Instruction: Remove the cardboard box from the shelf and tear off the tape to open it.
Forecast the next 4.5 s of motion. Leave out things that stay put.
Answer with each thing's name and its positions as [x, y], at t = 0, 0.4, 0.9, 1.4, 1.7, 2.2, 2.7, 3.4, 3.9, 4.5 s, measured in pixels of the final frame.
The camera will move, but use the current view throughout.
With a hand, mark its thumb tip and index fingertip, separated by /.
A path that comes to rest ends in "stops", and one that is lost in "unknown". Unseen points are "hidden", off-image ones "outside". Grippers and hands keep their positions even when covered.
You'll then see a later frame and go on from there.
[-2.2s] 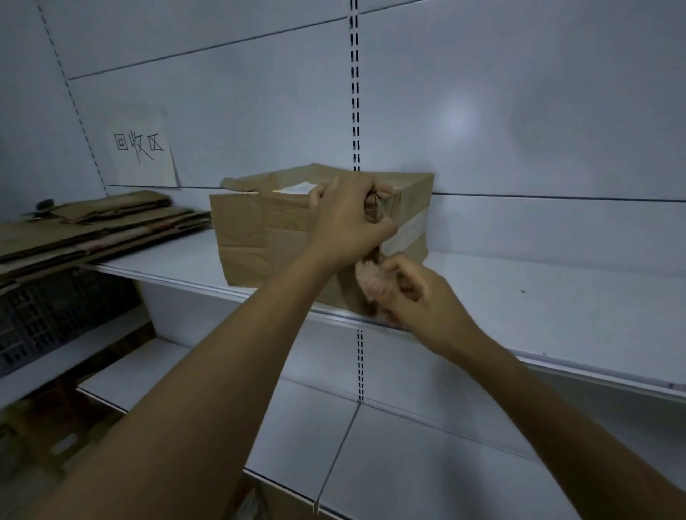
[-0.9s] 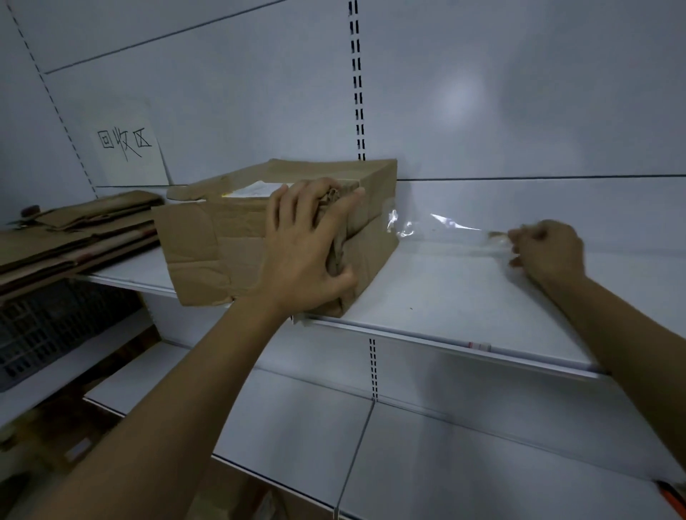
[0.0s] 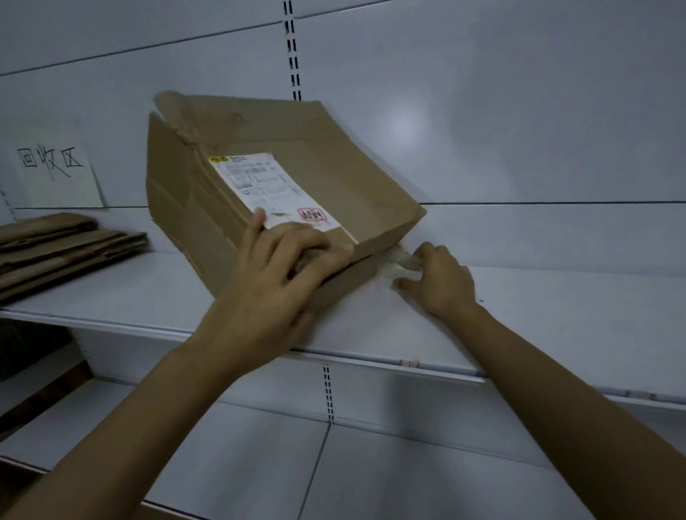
brown cardboard box with white label: [281, 198] [244, 240] [255, 261] [253, 265] [248, 251] [240, 256] [279, 289] stops
strip of clear packing tape: [399, 261] [355, 249] [378, 255] [373, 249] [387, 250] [440, 239] [395, 266] outside outside outside
left hand: [295, 288]/[339, 241] [152, 278]/[154, 212] [359, 238]/[341, 197] [364, 227]/[340, 207] [331, 249]/[295, 212] [279, 253]/[253, 211] [393, 417]/[347, 324] outside unknown
right hand: [393, 277]/[415, 265] [375, 254]/[375, 246] [403, 245]/[380, 253] [371, 252]/[368, 245] [396, 248]/[392, 260] [455, 233]/[444, 246] [395, 272]/[411, 249] outside outside outside

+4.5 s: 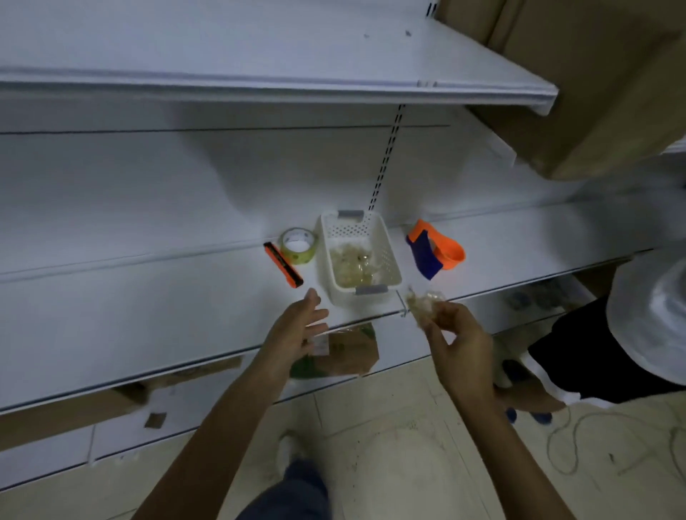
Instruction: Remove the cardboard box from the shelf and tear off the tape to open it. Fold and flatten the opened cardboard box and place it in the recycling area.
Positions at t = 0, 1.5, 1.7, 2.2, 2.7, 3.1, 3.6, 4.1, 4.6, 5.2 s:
left hand: [313, 291]/[327, 298] [367, 321]/[330, 315] [306, 408]/[251, 367] unknown
right hand: [426, 319]/[431, 309] [371, 296]/[359, 288] [321, 346]/[290, 323] unknown

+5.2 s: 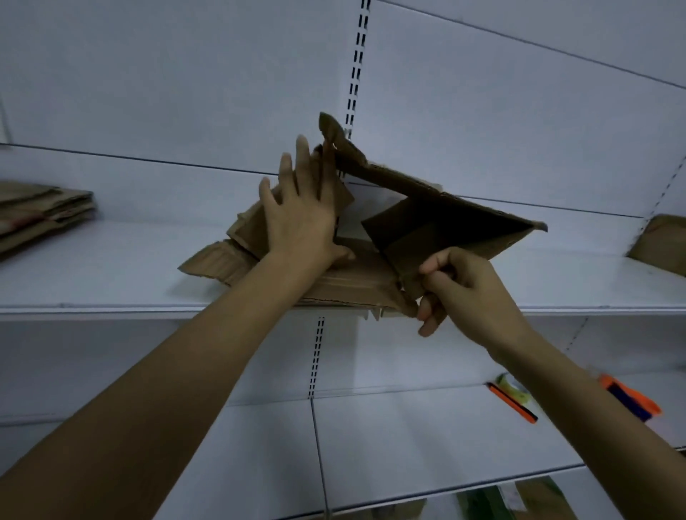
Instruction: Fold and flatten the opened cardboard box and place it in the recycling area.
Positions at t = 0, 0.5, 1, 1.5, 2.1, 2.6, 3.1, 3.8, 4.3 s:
brown cardboard box with white label: [370, 231] [392, 258] [372, 281] [344, 291] [354, 265] [238, 209] outside outside outside
left hand: [347, 249]/[321, 145] [306, 278]/[357, 264] [324, 376]/[328, 309] [291, 265]/[234, 233] [269, 253]/[223, 238] [37, 153]/outside unknown
right hand: [427, 272]/[417, 278] [443, 305]/[433, 308] [355, 284]/[368, 262] [424, 267]/[464, 254] [452, 255]/[474, 268] [363, 229]/[364, 243] outside/[42, 17] outside outside

